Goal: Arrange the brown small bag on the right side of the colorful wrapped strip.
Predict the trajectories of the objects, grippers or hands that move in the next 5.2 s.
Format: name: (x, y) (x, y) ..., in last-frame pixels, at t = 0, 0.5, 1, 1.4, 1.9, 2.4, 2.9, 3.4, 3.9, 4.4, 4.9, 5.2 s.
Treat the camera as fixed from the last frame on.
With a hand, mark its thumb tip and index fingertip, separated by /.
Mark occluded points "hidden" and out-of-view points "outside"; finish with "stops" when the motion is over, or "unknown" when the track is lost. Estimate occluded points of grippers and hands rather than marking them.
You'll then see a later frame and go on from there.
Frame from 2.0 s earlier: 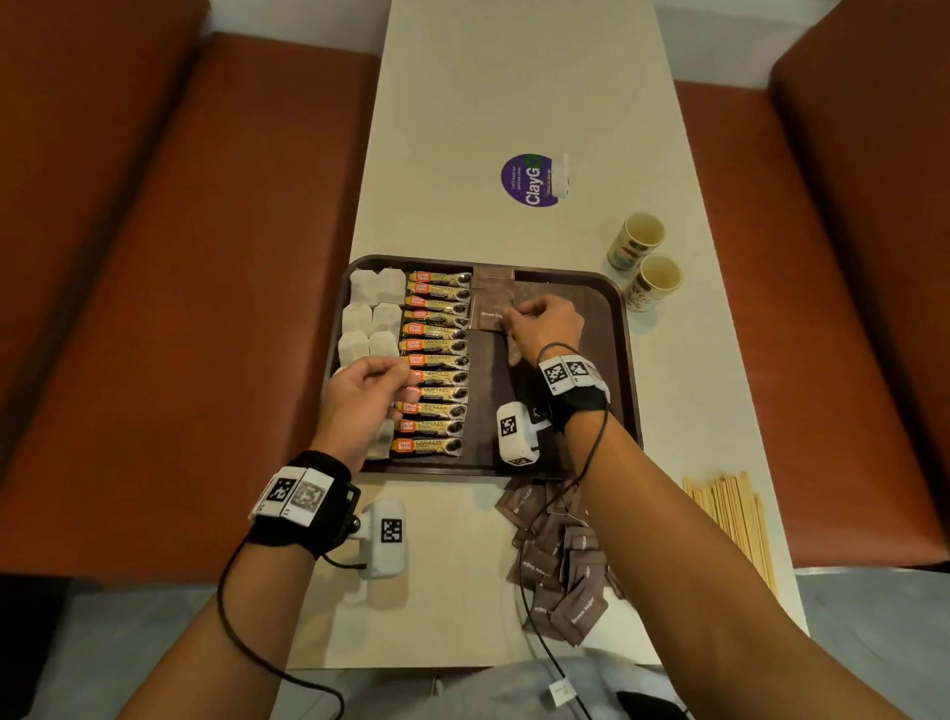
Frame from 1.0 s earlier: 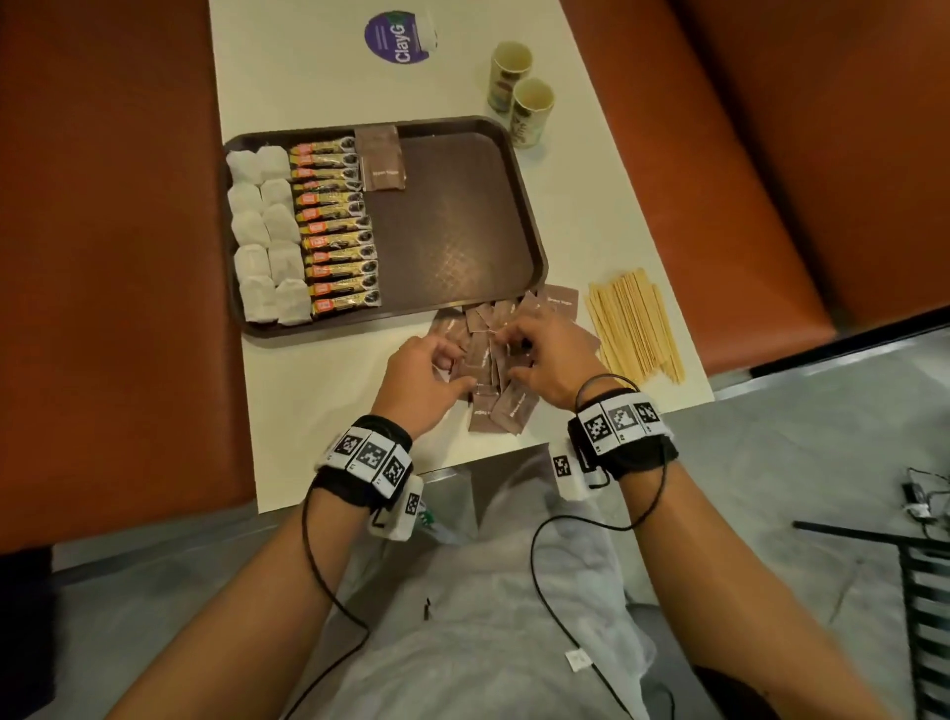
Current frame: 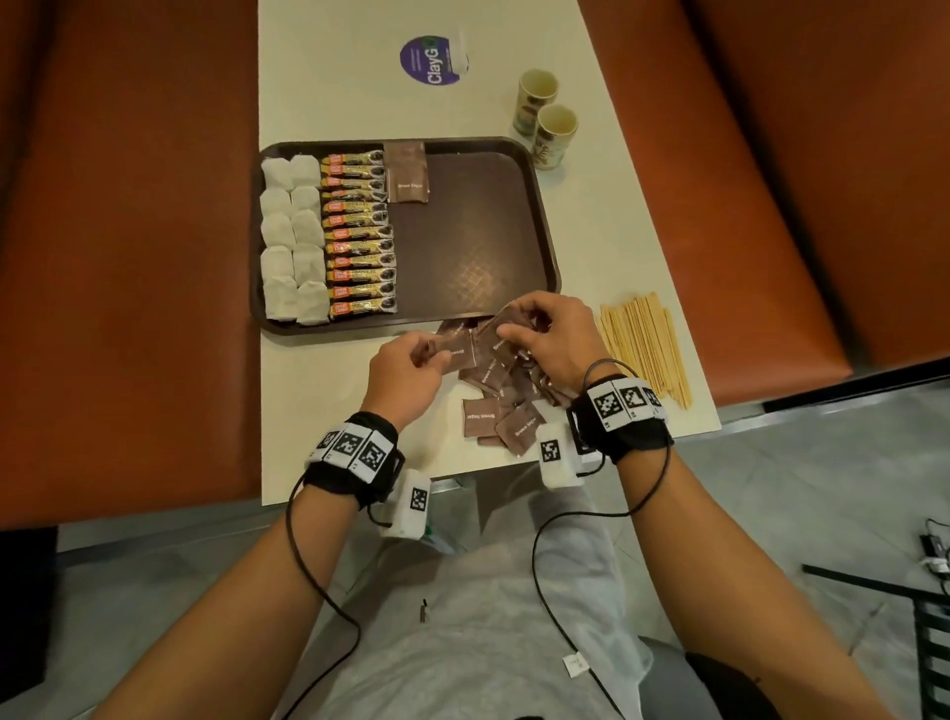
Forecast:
brown sugar packet: hidden hidden (467, 343) (447, 337) (391, 266) (340, 186) (397, 190) (408, 193) (406, 190) hidden hidden hidden
brown sugar packet: (506, 327) (442, 327) (421, 350) (396, 348) (369, 303) (326, 227) (323, 213) (329, 203) (330, 205) (333, 202) (313, 187) (327, 188)
left hand: (445, 352)/(443, 345) (449, 334)/(446, 325) (414, 352)/(417, 332) (401, 354)/(402, 318) (383, 278)/(383, 263) (326, 204)/(329, 202) (337, 226)/(327, 208) (340, 214)/(330, 206) (340, 216)/(329, 208) (346, 214)/(333, 210) (315, 216)/(304, 210) (308, 222)/(303, 215)
right hand: (503, 328)/(508, 317) (462, 321)/(470, 309) (499, 373)/(465, 340) (459, 333)/(459, 331) (393, 239)/(391, 237) (361, 183)/(362, 183) (412, 186)/(414, 188) (423, 190)/(426, 195) (420, 187)/(430, 189) (359, 176)/(363, 184) (338, 189)/(345, 189) (348, 195)/(351, 198)

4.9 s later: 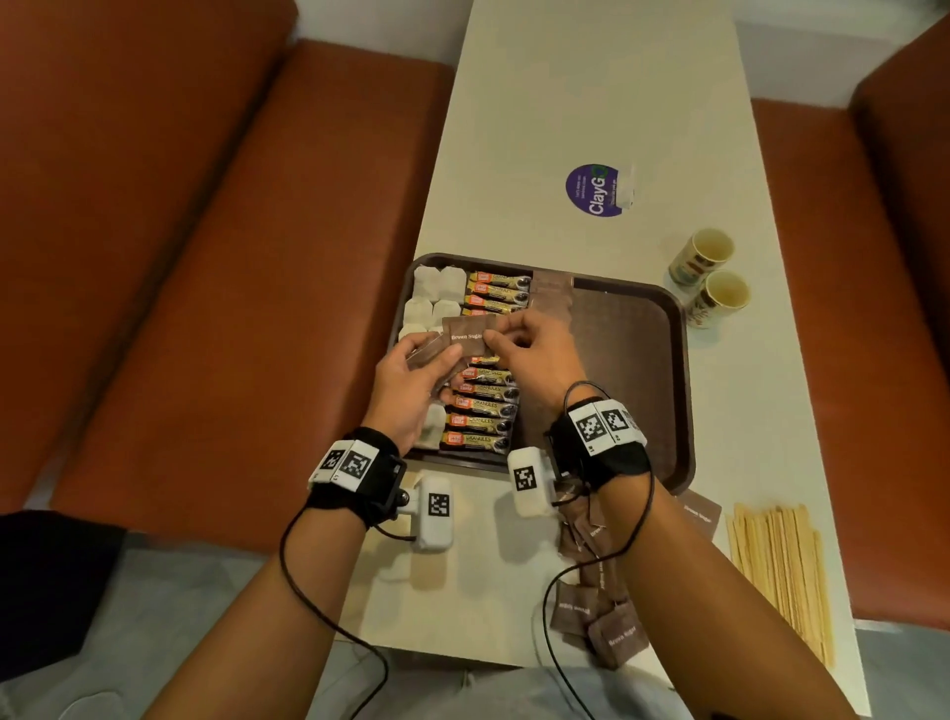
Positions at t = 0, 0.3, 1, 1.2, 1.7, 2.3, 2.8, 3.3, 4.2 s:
brown sugar packet: (469, 336) (482, 337) (551, 343) (548, 341) (547, 337) (552, 323) stops
brown sugar packet: (432, 353) (437, 359) (457, 361) (457, 361) (459, 361) (461, 359) (458, 344) (504, 343) (544, 349)
left hand: (459, 353)/(448, 341) (450, 354)/(446, 344) (468, 361)/(463, 346) (470, 360)/(462, 346) (472, 360)/(463, 347) (473, 358)/(465, 352) (451, 356)/(444, 348) stops
right hand: (489, 332)/(494, 330) (496, 338)/(498, 339) (563, 342)/(563, 345) (561, 339)/(562, 342) (559, 336)/(564, 343) (491, 349)/(489, 349) (486, 342)/(486, 341) (520, 344)/(522, 346) (556, 348)/(566, 352)

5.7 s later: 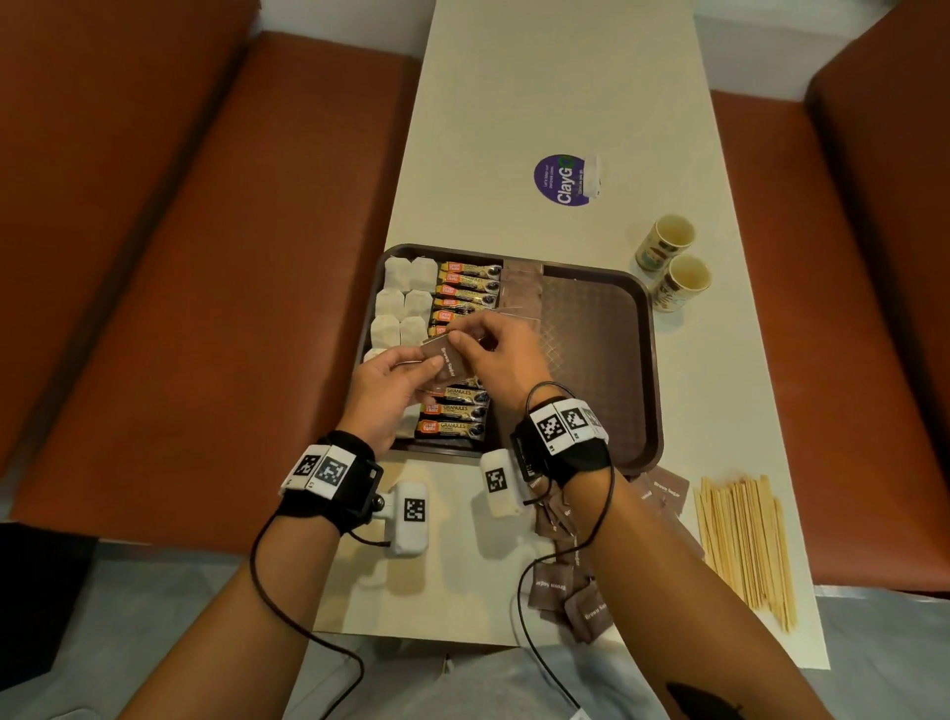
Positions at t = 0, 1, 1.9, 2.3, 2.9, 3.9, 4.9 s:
brown sugar packet: (444, 358) (513, 341) (514, 344) (518, 334) stops
left hand: (438, 363)/(434, 357) (429, 353)/(432, 350) (427, 354)/(430, 352) (465, 381)/(468, 375) (551, 558)/(550, 542) (536, 558)/(532, 553) (503, 555)/(530, 531)
right hand: (456, 332)/(454, 329) (527, 338)/(524, 337) (534, 337)/(541, 337) (553, 374)/(550, 368) (587, 596)/(583, 576) (582, 566)/(593, 555) (557, 603)/(581, 602)

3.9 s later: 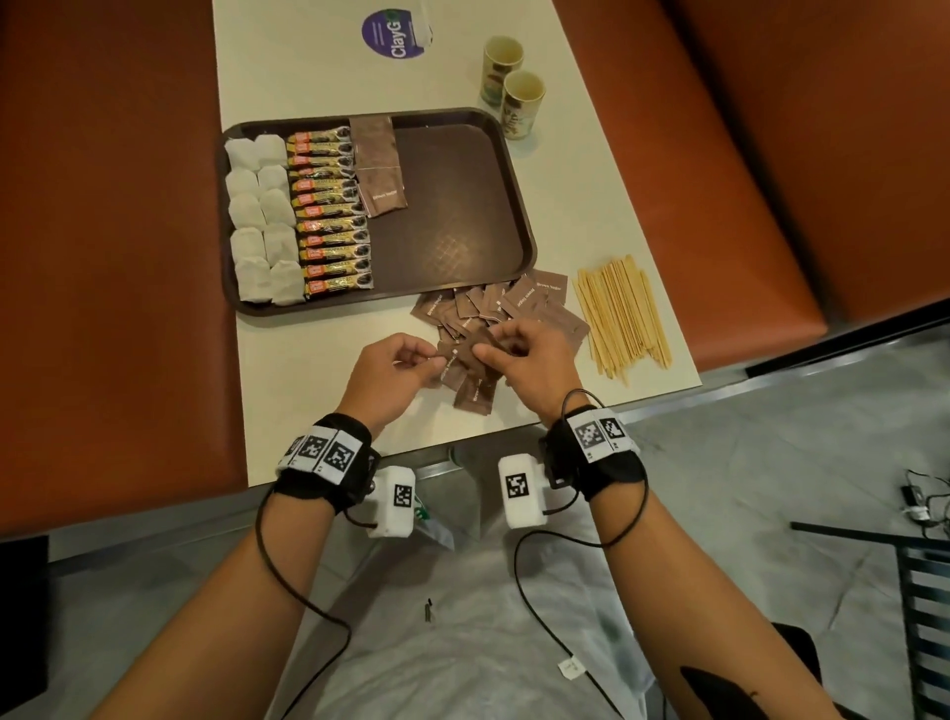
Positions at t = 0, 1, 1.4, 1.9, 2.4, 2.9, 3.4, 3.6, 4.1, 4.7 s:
brown sugar packet: hidden hidden hidden hidden hidden (482, 311) (364, 225) (329, 213) (360, 194) (386, 209)
brown sugar packet: hidden (474, 387) (447, 363) (405, 358) (404, 358) (408, 335) (344, 276) (313, 262) (278, 234) (299, 224)
left hand: (441, 362)/(435, 359) (412, 370)/(430, 343) (448, 362)/(444, 354) (395, 363)/(412, 331) (392, 362)/(418, 343) (410, 310)/(421, 308) (345, 236)/(351, 230) (306, 222)/(314, 220) (283, 231)/(268, 188) (298, 220)/(296, 210)
right hand: (476, 349)/(485, 338) (472, 399)/(488, 386) (470, 362)/(467, 350) (474, 358)/(494, 364) (494, 347)/(500, 357) (507, 303)/(505, 299) (382, 214)/(392, 206) (347, 205)/(356, 207) (374, 188)/(376, 189) (403, 197)/(405, 199)

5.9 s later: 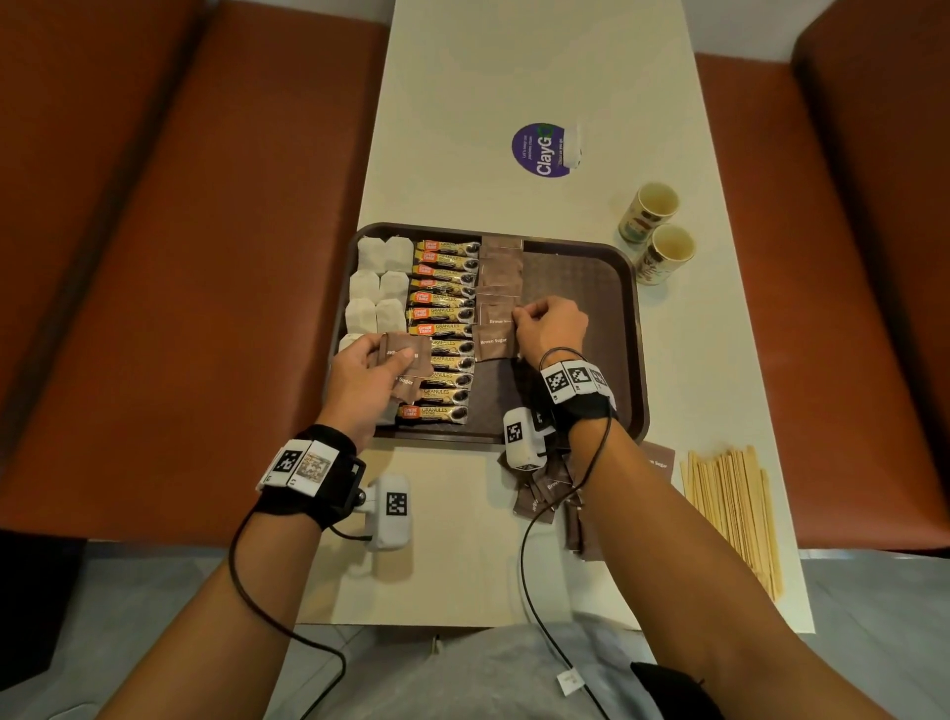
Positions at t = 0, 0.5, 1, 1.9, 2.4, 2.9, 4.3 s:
brown sugar packet: (407, 355) (412, 356) (407, 357) (411, 358) (417, 357) (434, 356) (496, 352)
left hand: (410, 353)/(408, 342) (415, 355)/(414, 342) (409, 357)/(408, 343) (410, 360)/(410, 345) (414, 359)/(414, 343) (430, 356)/(430, 349) (410, 370)/(405, 346)
right hand: (520, 306)/(521, 316) (500, 343)/(522, 350) (510, 333)/(523, 349) (487, 348)/(520, 344) (501, 340)/(525, 329) (449, 334)/(449, 335) (508, 345)/(510, 342)

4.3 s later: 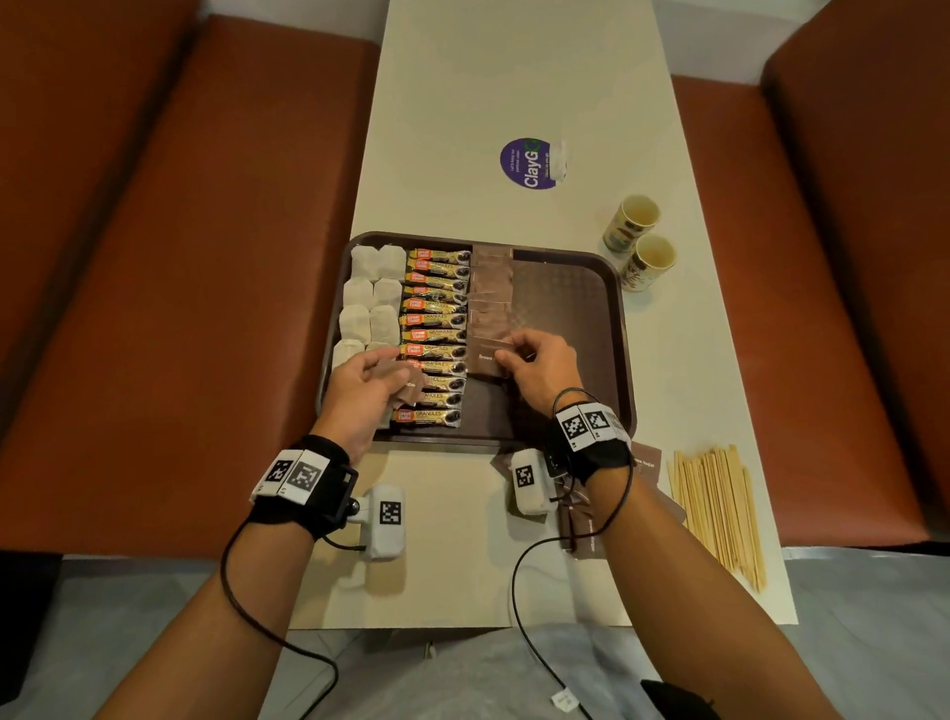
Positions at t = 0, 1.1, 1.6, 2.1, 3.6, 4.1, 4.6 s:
brown sugar packet: (404, 382) (408, 367) (402, 358) (421, 353) (485, 363) hidden hidden
brown sugar packet: hidden hidden (384, 400) (387, 397) (412, 391) (408, 378) (411, 371)
left hand: (405, 374)/(399, 350) (407, 355)/(410, 347) (386, 356)/(388, 353) (385, 368)/(391, 354) (409, 369)/(406, 351) (395, 372)/(401, 366) (389, 372)/(391, 370)
right hand: (500, 350)/(502, 347) (472, 334)/(474, 334) (414, 348)/(418, 346) (438, 348)/(440, 346) (489, 357)/(493, 354) (423, 359)/(424, 368) (423, 360)/(434, 362)

